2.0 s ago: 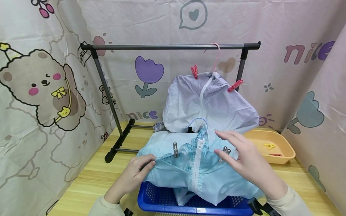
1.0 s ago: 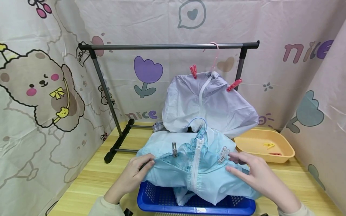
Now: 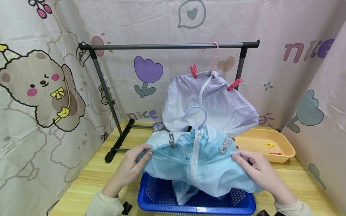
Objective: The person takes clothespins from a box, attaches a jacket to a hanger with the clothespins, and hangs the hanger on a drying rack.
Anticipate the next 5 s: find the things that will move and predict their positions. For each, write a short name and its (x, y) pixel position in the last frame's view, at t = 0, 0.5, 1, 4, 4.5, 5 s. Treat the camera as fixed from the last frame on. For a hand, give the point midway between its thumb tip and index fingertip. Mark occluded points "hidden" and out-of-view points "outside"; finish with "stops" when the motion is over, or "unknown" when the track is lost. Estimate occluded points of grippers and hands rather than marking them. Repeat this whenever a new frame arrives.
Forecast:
light blue jacket clipped to a blue hanger: (194, 160) (194, 143) (195, 123) (184, 96) (184, 98) (187, 97)
left hand: (148, 153) (142, 132) (162, 129) unknown
right hand: (232, 161) (235, 137) (235, 114) (230, 86) (226, 86) (226, 84)

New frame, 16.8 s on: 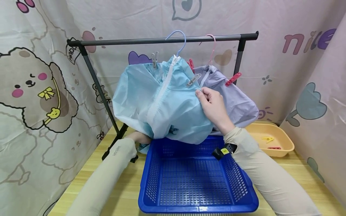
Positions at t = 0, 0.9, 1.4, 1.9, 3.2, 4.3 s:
blue plastic basket: (196, 176) (196, 176) (196, 177) (190, 178) (156, 178) (136, 176)
left hand: (149, 139) (147, 153) (147, 156) (143, 156) (112, 156) (92, 158)
right hand: (193, 93) (195, 92) (196, 92) (197, 91) stops

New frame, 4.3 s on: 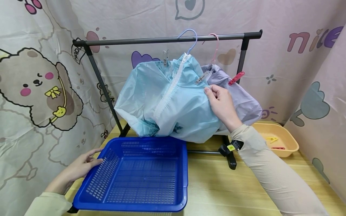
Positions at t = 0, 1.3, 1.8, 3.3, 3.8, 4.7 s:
left hand: (96, 156) (84, 150) (105, 124) (164, 114) (165, 113) unknown
right hand: (202, 90) (201, 90) (199, 87) (192, 85) (186, 90) unknown

